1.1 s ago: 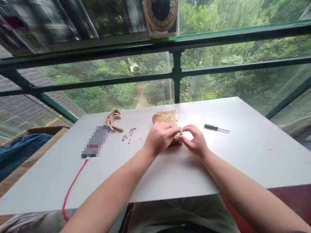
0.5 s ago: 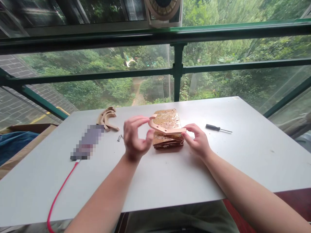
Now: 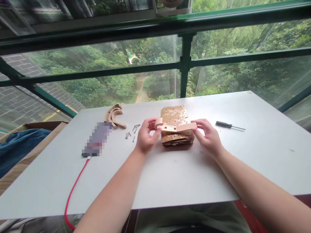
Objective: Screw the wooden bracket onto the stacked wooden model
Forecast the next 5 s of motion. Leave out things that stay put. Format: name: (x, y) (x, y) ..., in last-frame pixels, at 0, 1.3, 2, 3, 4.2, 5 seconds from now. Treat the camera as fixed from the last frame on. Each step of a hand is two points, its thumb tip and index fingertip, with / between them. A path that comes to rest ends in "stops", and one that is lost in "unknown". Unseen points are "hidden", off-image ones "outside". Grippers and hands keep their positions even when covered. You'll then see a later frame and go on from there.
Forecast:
curved wooden bracket with two holes: (175, 128) (178, 130) (179, 133) stops
left hand: (162, 129)/(158, 120) (166, 137)/(163, 129) (134, 147)/(130, 146) (143, 134)/(143, 134) (173, 130)/(173, 131) (174, 131)/(169, 119)

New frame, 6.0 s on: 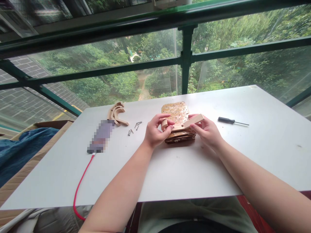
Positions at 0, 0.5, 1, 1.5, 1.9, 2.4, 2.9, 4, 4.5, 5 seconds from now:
left hand: (173, 127)/(170, 117) (174, 128)/(173, 119) (173, 128)/(174, 121) (173, 129)/(175, 126) (172, 127)/(173, 124) (172, 129)/(173, 125) (172, 127)/(171, 124) (172, 126)/(172, 125) (172, 131)/(172, 129) (173, 128)/(173, 126)

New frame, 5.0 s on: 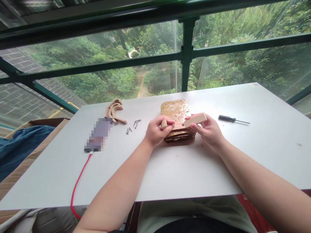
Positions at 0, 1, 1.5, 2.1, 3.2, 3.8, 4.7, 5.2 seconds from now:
curved wooden bracket with two holes: (182, 125) (181, 126) (181, 126) (172, 127) (173, 128) (164, 121) stops
left hand: (173, 126)/(173, 124) (172, 130)/(170, 121) (170, 130)/(168, 126) (167, 129)/(165, 117) (169, 129)/(165, 115) (169, 130)/(164, 115) (169, 127)/(168, 115) (171, 128)/(169, 114)
right hand: (191, 126)/(191, 119) (191, 126)/(189, 120) (191, 125)/(190, 119) (175, 122)/(176, 125) (169, 128)/(172, 126) (168, 126)/(172, 126) (172, 123)/(176, 126) (174, 124)/(174, 124)

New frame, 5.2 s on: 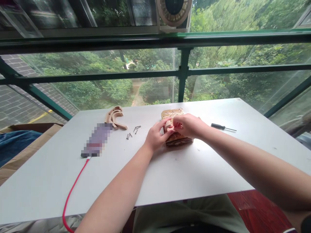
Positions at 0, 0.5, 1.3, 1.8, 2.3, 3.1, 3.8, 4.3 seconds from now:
curved wooden bracket with two holes: (169, 126) (168, 126) (166, 129) (166, 130) (165, 132) (166, 132) (181, 132) (181, 133)
left hand: (174, 131)/(171, 119) (173, 133)/(169, 120) (172, 135)/(168, 128) (171, 137)/(168, 133) (172, 136)/(169, 136) (173, 135)/(172, 135) stops
right hand: (176, 128)/(176, 128) (175, 129)/(175, 130) (174, 132)/(175, 134) (173, 133)/(175, 134) (173, 133)/(174, 135) (176, 134)/(174, 136) (216, 120)/(215, 117) (220, 129)/(218, 125)

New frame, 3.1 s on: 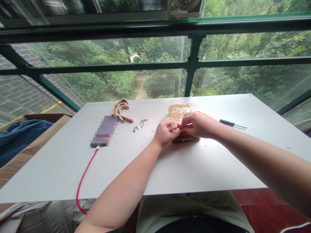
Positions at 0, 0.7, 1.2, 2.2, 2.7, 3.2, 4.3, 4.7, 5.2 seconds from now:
curved wooden bracket with two holes: (174, 126) (190, 126) (190, 127) (188, 127) stops
black-handled screwdriver: (232, 124) (232, 124) (233, 124) (193, 112) (194, 112) (190, 113) (185, 113) (185, 113) (183, 113)
right hand: (185, 128)/(183, 130) (226, 115)/(224, 113) (229, 126)/(228, 122) (194, 115)/(194, 108) (195, 118)/(194, 111) (190, 119)/(190, 110) (181, 114)/(192, 112) (180, 110)/(190, 113) (179, 110)/(187, 114)

